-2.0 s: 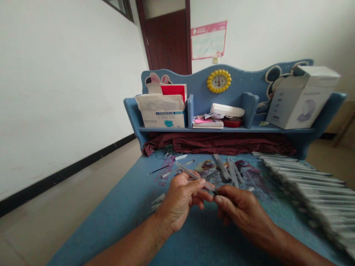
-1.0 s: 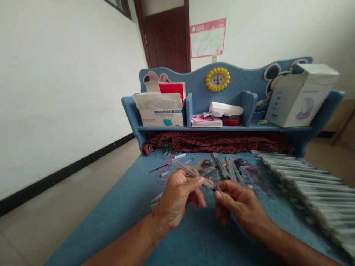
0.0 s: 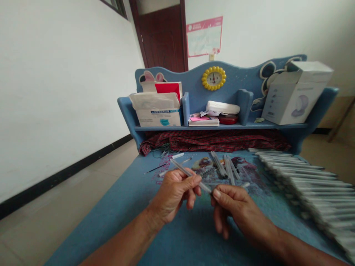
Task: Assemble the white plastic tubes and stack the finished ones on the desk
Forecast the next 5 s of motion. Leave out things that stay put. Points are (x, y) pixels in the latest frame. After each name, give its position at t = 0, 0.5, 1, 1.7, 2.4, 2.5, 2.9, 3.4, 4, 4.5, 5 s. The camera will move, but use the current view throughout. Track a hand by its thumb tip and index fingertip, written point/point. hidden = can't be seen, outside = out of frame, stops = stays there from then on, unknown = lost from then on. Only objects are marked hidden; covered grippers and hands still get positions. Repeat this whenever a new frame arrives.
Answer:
left hand: (202, 177)/(197, 182) (202, 176)/(197, 179) (203, 183)/(201, 182) (204, 186)/(202, 184) (205, 186)/(204, 184) (204, 184)/(203, 182) (206, 189)/(204, 186) (200, 178)/(196, 181) (198, 175)/(197, 178) (199, 179)/(197, 179) (198, 174)/(195, 176)
right hand: (212, 191)/(212, 208) (213, 192)/(213, 200) (215, 186)/(215, 206) (216, 190)/(216, 213) (216, 191)/(216, 211) (214, 196)/(217, 209) (216, 192)/(216, 214) (215, 196)/(220, 216) (216, 193)/(218, 213) (216, 192)/(215, 213) (214, 200)/(217, 202)

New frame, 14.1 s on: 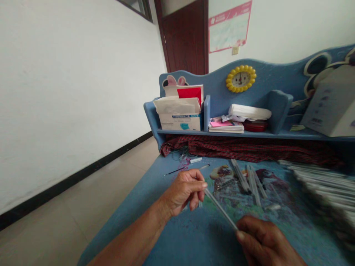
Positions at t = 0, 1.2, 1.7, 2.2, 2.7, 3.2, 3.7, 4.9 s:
translucent white pen tube: (221, 209) outside outside hidden hidden hidden hidden hidden
left hand: (209, 185)/(203, 185) (231, 207)/(225, 210) unknown
right hand: (233, 231)/(246, 251) outside outside (306, 242)/(312, 255) (239, 247)/(243, 258) (241, 243)/(242, 256) (240, 244)/(241, 257) (232, 237)/(232, 249)

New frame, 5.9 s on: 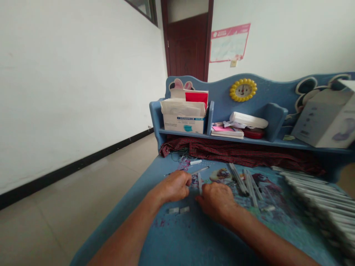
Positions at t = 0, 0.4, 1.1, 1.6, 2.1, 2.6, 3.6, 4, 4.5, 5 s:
translucent white pen tube: (202, 188) (202, 187) (205, 191) (208, 190) (209, 192) (211, 188) (213, 191) (211, 190) (211, 192) (214, 190)
small white end cap: hidden hidden (193, 176) (198, 178) (202, 181) (204, 177) (208, 180) (206, 180) hidden hidden
left hand: (184, 191)/(189, 193) (188, 173)/(190, 171) (195, 174)/(194, 174) (201, 176)/(198, 176) (204, 179)/(200, 178) (205, 174)/(202, 180) (209, 177)/(203, 183) (207, 176)/(203, 184) (207, 173)/(203, 186) (210, 175)/(206, 185)

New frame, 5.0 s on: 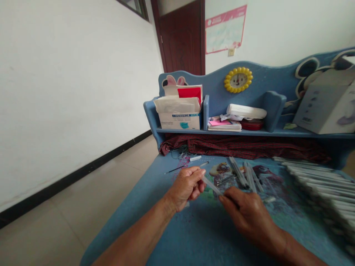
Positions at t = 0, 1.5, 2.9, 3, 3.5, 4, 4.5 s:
translucent white pen tube: (212, 185) (196, 171) (195, 169) (195, 169) (190, 162) (182, 151) (178, 149)
thin black pen refill: hidden hidden (221, 183) (220, 181) (200, 161) hidden hidden
left hand: (206, 171)/(203, 181) (194, 162)/(193, 169) (192, 160)/(191, 168) (193, 161)/(192, 169) (188, 158)/(192, 163) (175, 152)/(180, 154) (170, 150)/(176, 151)
right hand: (223, 199)/(228, 211) (231, 182)/(230, 186) (234, 189)/(232, 191) (233, 188)/(231, 189) (208, 162)/(208, 158) (258, 164)/(260, 168) (262, 178)/(264, 183)

